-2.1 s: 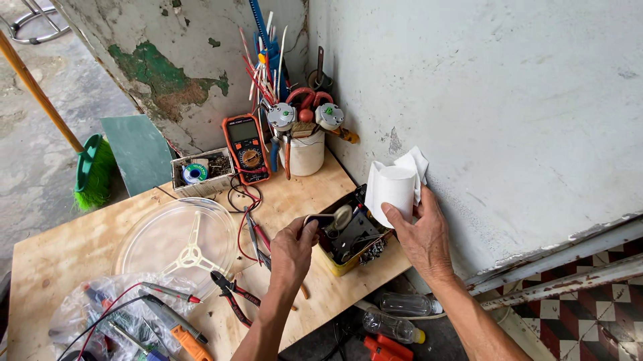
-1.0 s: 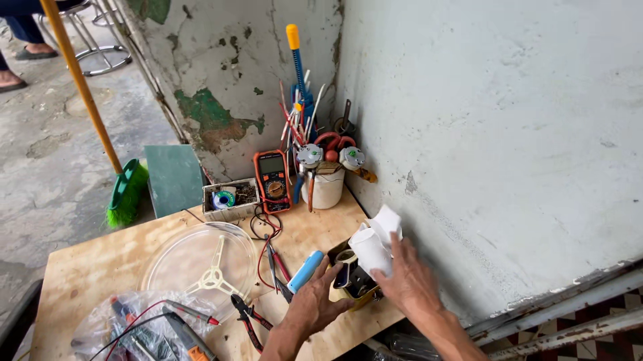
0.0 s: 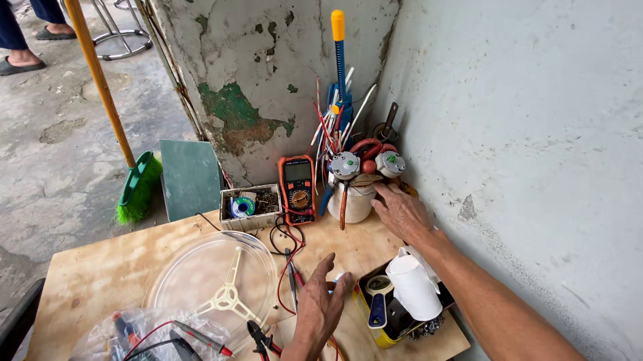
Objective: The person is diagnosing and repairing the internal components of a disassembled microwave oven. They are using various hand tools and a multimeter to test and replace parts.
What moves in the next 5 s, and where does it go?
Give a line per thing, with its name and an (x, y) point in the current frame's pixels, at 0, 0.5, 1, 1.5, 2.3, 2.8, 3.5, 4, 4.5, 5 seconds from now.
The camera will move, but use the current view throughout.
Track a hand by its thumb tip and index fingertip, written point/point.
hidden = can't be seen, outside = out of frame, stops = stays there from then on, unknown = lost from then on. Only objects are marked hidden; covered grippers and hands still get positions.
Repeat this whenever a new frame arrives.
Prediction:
white cup full of tools: (352, 198) (353, 208) (344, 212) (353, 213) (347, 230) (348, 229) (351, 233) (341, 234) stops
bundle of blue, red and white tubing: (342, 102) (355, 104) (370, 117) (375, 117) (406, 135) (413, 135) (442, 169) (439, 247) (472, 236) (499, 187)
left hand: (348, 273)/(331, 253) (363, 250)/(341, 227) (363, 257)/(347, 240) (388, 227)/(333, 199) (330, 226)/(330, 215) (344, 264)/(325, 242) (355, 225)/(331, 206) (331, 210)/(299, 190) (381, 237)/(311, 203) (366, 231)/(302, 208)
right hand: (373, 200)/(372, 186) (349, 199)/(366, 218) (319, 232)/(341, 221) (420, 176)/(408, 178) (401, 223)/(394, 211) (385, 214)/(374, 193) (391, 236)/(383, 208) (365, 255)/(367, 218) (401, 221)/(400, 212) (409, 192)/(404, 186)

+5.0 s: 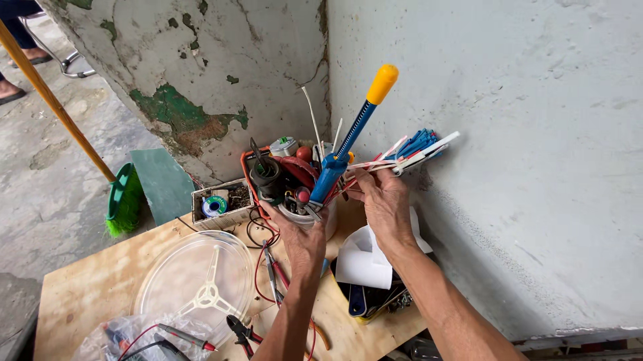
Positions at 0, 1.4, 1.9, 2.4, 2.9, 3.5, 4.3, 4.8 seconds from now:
white cup full of tools: (308, 214) (314, 217) (311, 219) (311, 222) (306, 226) (304, 227) (310, 224) (309, 224)
bundle of blue, red and white tubing: (410, 153) (392, 133) (341, 185) stops
left hand: (325, 213)/(259, 199) (308, 213)/(263, 183) (298, 215)/(279, 191) (289, 215)/(287, 210) (279, 216)/(282, 213) (323, 235)/(275, 195) (309, 230)/(287, 206) (298, 234)/(289, 210)
right hand: (355, 168)/(353, 162) (391, 161)/(376, 181) (336, 198)/(336, 178) (331, 206)/(330, 197) (319, 222)/(322, 209) (321, 234)/(318, 222) (334, 196)/(337, 163) (333, 198)/(340, 167)

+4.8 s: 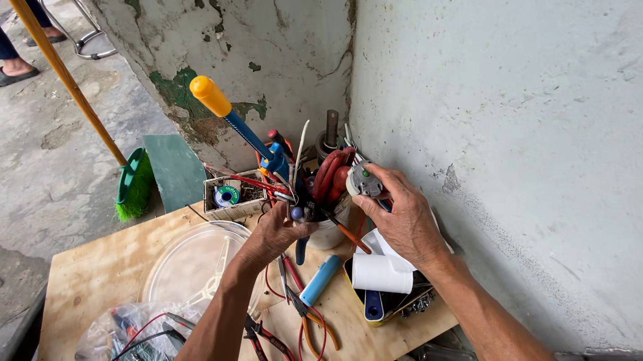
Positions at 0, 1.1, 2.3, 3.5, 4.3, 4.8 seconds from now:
white cup full of tools: (327, 221) (320, 211) (324, 217) (304, 237) (310, 228) (309, 244)
left hand: (313, 230)/(304, 205) (278, 208)/(290, 194) (336, 243)/(308, 215) (286, 239)/(265, 219) (299, 235)/(263, 225) (287, 261)/(267, 250)
right hand: (357, 195)/(365, 164) (303, 233)/(317, 199) (292, 277)/(291, 253) (327, 225)/(342, 186) (336, 207)/(342, 184) (334, 257)/(340, 228)

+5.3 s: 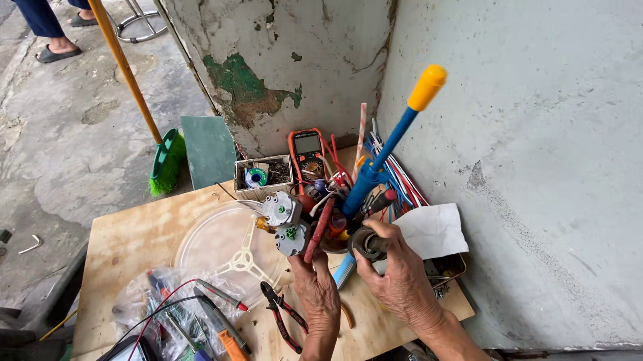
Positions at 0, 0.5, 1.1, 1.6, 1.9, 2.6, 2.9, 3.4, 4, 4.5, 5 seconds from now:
white cup full of tools: (336, 231) (334, 225) (336, 215) (328, 218) (337, 218) (340, 224) (339, 227) (333, 240) (333, 240) hidden hidden
white cable tie: hidden hidden hidden hidden hidden hidden (306, 229) outside outside hidden hidden
left hand: (313, 253)/(305, 241) (319, 244)/(322, 265) (333, 231)/(328, 238) (311, 230)/(311, 234) (321, 222)/(323, 224) (324, 194)/(325, 203) (275, 224)/(284, 231) outside unknown
right hand: (358, 253)/(365, 225) (353, 242)/(358, 214) (349, 226)/(356, 196) (336, 233)/(341, 205) (344, 215)/(350, 189) (354, 200)/(363, 175) (354, 210)/(378, 170) outside outside outside unknown

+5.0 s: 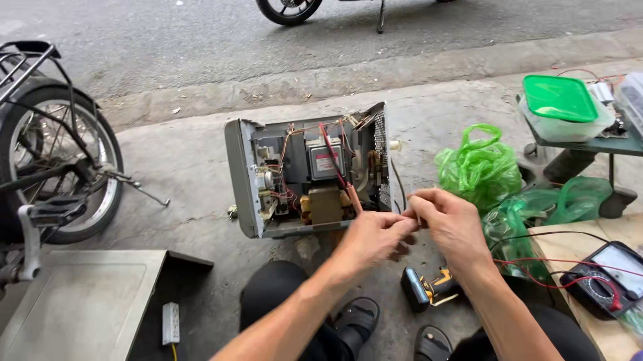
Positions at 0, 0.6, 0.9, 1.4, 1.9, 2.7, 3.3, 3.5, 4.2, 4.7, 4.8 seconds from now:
white cable tie: (410, 215) (376, 184) (367, 188) (367, 193) (363, 190) (352, 191) (356, 201) (356, 199) stops
left hand: (417, 222)/(421, 223) (333, 188)/(336, 183) (339, 192)/(345, 188) (342, 196)/(346, 198) (343, 194)/(348, 195) (349, 205)/(350, 202) (351, 202)/(353, 200) stops
right hand: (415, 197)/(413, 193) (406, 190)/(404, 189) (392, 189)/(388, 185) (390, 192)/(385, 191) (378, 198)/(377, 196) (355, 194)/(351, 190) (363, 200)/(358, 197) stops

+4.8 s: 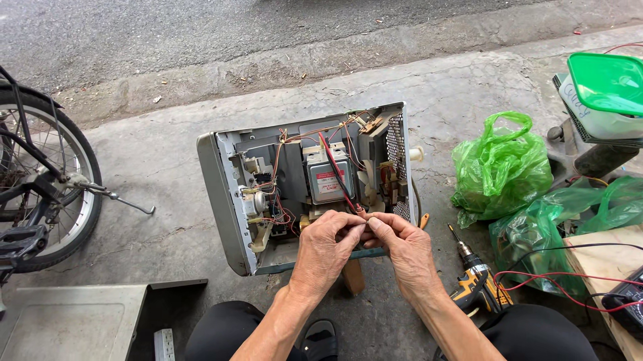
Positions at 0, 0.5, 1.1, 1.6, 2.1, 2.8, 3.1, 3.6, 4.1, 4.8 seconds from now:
left hand: (363, 228)/(365, 224) (363, 226)/(366, 224) (364, 225)/(366, 219) (359, 228)/(363, 222) (355, 226)/(353, 226) (352, 226)/(353, 226) (354, 226)/(355, 223) (359, 225)/(358, 221) (358, 221)/(354, 221) (348, 225)/(347, 214)
right hand: (372, 223)/(365, 217) (370, 222)/(368, 221) (369, 220)/(362, 222) (367, 221)/(365, 226) (371, 220)/(370, 229) (363, 227)/(363, 224) (362, 226)/(360, 224) (365, 225)/(362, 227) (368, 231)/(369, 233) (357, 250)/(357, 247)

